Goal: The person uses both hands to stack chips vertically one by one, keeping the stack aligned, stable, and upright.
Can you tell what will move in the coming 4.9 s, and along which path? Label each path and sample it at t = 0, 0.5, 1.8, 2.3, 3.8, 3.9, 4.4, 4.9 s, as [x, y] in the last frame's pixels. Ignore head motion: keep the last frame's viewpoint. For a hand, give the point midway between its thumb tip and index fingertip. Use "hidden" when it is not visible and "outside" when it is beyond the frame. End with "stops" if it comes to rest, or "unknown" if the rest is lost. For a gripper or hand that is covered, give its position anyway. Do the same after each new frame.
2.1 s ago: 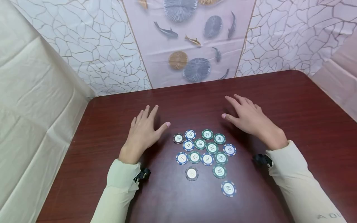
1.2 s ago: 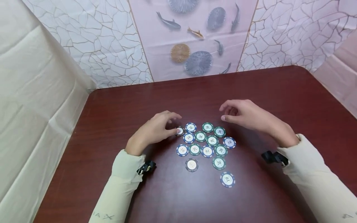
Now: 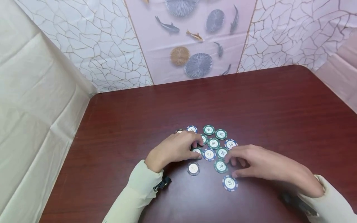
blue 10 poker chip: [230, 183] [230, 183] [227, 169] [222, 148] [218, 119] [218, 118] [218, 118] [216, 120]
left hand: [205, 153] [206, 153] [204, 150] [200, 147] [194, 141] [194, 141] [202, 137] [206, 140]
right hand: [231, 171] [232, 184] [231, 170] [224, 149] [220, 121] stops

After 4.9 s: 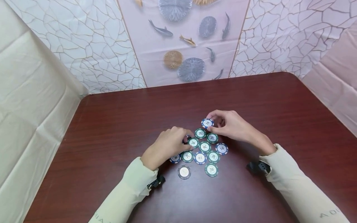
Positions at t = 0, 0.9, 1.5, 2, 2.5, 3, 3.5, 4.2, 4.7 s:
blue 10 poker chip: [208, 123] [196, 140] [193, 142] stops
right hand: [211, 124] [199, 140] [196, 142] [194, 143] [195, 144] [201, 131] [206, 130] [203, 135] [205, 135]

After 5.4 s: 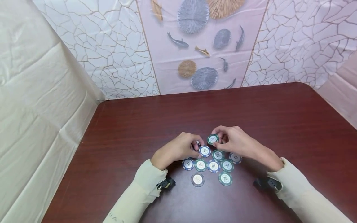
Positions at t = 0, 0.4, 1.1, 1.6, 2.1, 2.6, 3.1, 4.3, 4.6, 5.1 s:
green 20 poker chip: [213, 139] [210, 143] [206, 149] [206, 149] [207, 148] [206, 151] stops
right hand: [217, 140] [214, 142] [210, 147] [211, 146] [211, 146] [211, 149] [212, 147] [229, 147] [230, 147] [228, 145]

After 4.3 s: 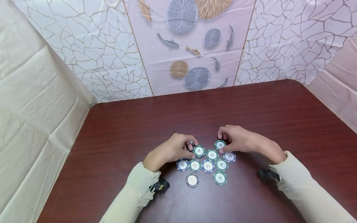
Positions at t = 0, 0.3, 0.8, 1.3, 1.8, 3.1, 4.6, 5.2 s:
green 20 poker chip: [220, 146] [220, 146] [220, 143] [219, 140] [217, 142] [202, 147] [199, 150] [199, 150]
right hand: [222, 146] [223, 146] [221, 144] [219, 142] [217, 144] [203, 149] [209, 150] [223, 151]

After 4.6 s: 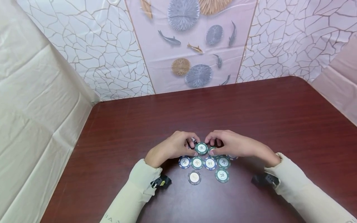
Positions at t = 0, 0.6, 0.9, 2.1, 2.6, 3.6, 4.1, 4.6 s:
blue 10 poker chip: [232, 156] [232, 156] [232, 156] [232, 152] [231, 149] [230, 147] [217, 142] [207, 142]
right hand: [211, 148] [225, 149] [232, 152] [233, 153] [232, 149] [229, 148] [217, 144] [208, 144]

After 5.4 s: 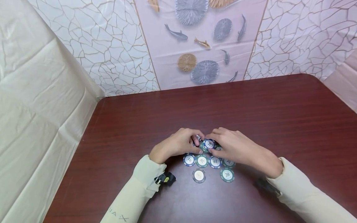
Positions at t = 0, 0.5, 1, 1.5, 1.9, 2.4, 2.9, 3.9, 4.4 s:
green 20 poker chip: [229, 162] [229, 162] [229, 162] [229, 162] [229, 162] [229, 162] [229, 162] [231, 158] [231, 154]
right hand: [211, 145] [210, 144] [210, 144] [209, 145] [215, 142] [225, 143] [233, 159] [234, 160] [234, 154]

